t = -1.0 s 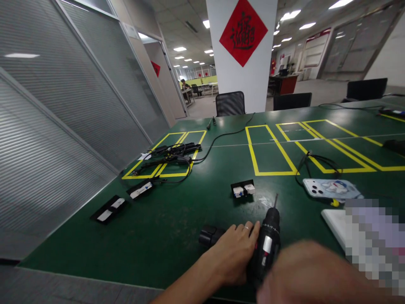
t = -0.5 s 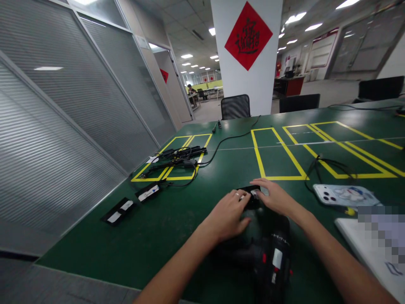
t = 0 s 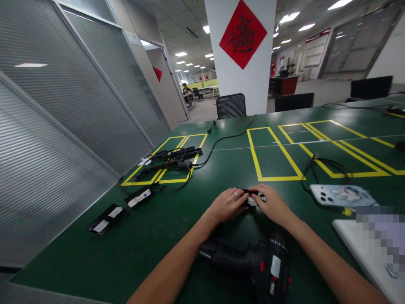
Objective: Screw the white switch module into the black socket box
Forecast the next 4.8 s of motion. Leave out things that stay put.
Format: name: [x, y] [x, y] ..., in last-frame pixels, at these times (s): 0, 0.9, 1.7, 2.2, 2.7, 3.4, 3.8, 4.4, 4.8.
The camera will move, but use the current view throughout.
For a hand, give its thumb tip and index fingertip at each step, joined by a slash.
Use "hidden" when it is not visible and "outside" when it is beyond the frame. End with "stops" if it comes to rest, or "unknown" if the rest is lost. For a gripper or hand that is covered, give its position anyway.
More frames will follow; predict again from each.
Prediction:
white switch module: [252, 200] [244, 200] [245, 200] [248, 203] [245, 197] [264, 179] [251, 197] [231, 217] [156, 227]
black socket box: [251, 198] [244, 198] [245, 197] [247, 200] [244, 203] [221, 194] [175, 238] stops
left hand: [247, 209]/[251, 199] [203, 199]/[205, 193] [200, 196]/[202, 189] [243, 206]/[246, 197] [243, 205]/[244, 195] [219, 203]/[218, 190] [176, 246]/[164, 232] [228, 223]/[228, 218] [164, 229]/[152, 222]
right hand: [255, 195]/[248, 191] [255, 195]/[249, 191] [255, 196]/[249, 191] [250, 209]/[247, 198] [252, 202]/[247, 194] [267, 184]/[267, 179] [256, 198]/[252, 195] [243, 217]/[237, 211] [245, 210]/[240, 208]

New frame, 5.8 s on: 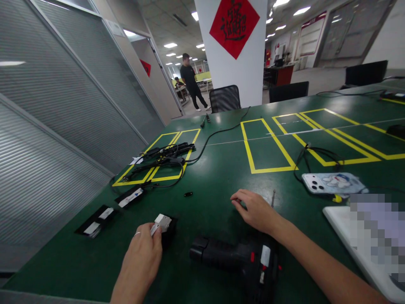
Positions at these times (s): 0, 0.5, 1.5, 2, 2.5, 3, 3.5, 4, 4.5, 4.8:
white switch module: [160, 224] [161, 224] [173, 210] [231, 197] [229, 194] [232, 195] [239, 195] [223, 201] [181, 224] [174, 224]
black socket box: [168, 231] [167, 231] [175, 215] [231, 195] [229, 192] [231, 192] [234, 192] [221, 199] [177, 226] [172, 227]
small black mounting clip: [188, 194] [188, 194] [188, 194] [188, 194] [188, 194] [190, 195] [229, 190] [191, 199] [163, 218] [172, 222]
left hand: [160, 227]/[158, 228] [163, 229]/[162, 230] [181, 217]/[172, 201] [231, 202]/[236, 185] [217, 197]/[214, 178] [191, 197]/[192, 192] [227, 197]/[229, 194] [191, 204]/[192, 204] [161, 221]/[167, 220] [171, 223]/[176, 225]
right hand: [235, 203]/[231, 202] [236, 203]/[231, 203] [236, 204]/[232, 205] [236, 198]/[233, 184] [236, 195]/[235, 185] [239, 195]/[237, 183] [236, 193]/[232, 190] [228, 204]/[221, 189] [193, 220]/[175, 216] [187, 220]/[175, 204]

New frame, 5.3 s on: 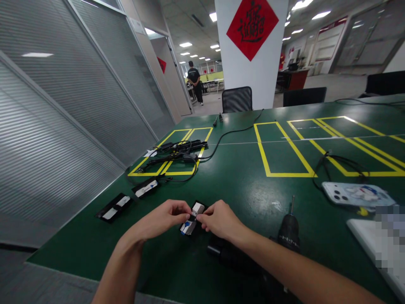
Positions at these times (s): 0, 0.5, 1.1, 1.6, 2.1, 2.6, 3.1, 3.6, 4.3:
white switch module: [192, 218] [194, 219] [196, 217] [197, 216] [196, 216] [179, 216] [176, 214] stops
black socket box: [192, 220] [193, 222] [196, 221] [196, 220] [196, 220] [179, 220] [176, 219] stops
small black mounting clip: [193, 216] [194, 214] [195, 217] [197, 214] [196, 214] [178, 212] [176, 212] stops
left hand: [193, 216]/[194, 219] [194, 215]/[196, 216] [195, 221]/[196, 219] [195, 215]/[198, 217] [195, 215]/[199, 214] [176, 213]/[181, 212] [173, 214]/[175, 211] stops
right hand: [198, 217]/[200, 223] [199, 214]/[197, 217] [201, 212]/[199, 216] [203, 211]/[199, 215] [201, 211]/[197, 214] [182, 213]/[183, 210] [180, 211]/[180, 211] [180, 211]/[181, 210] [178, 215]/[181, 211]

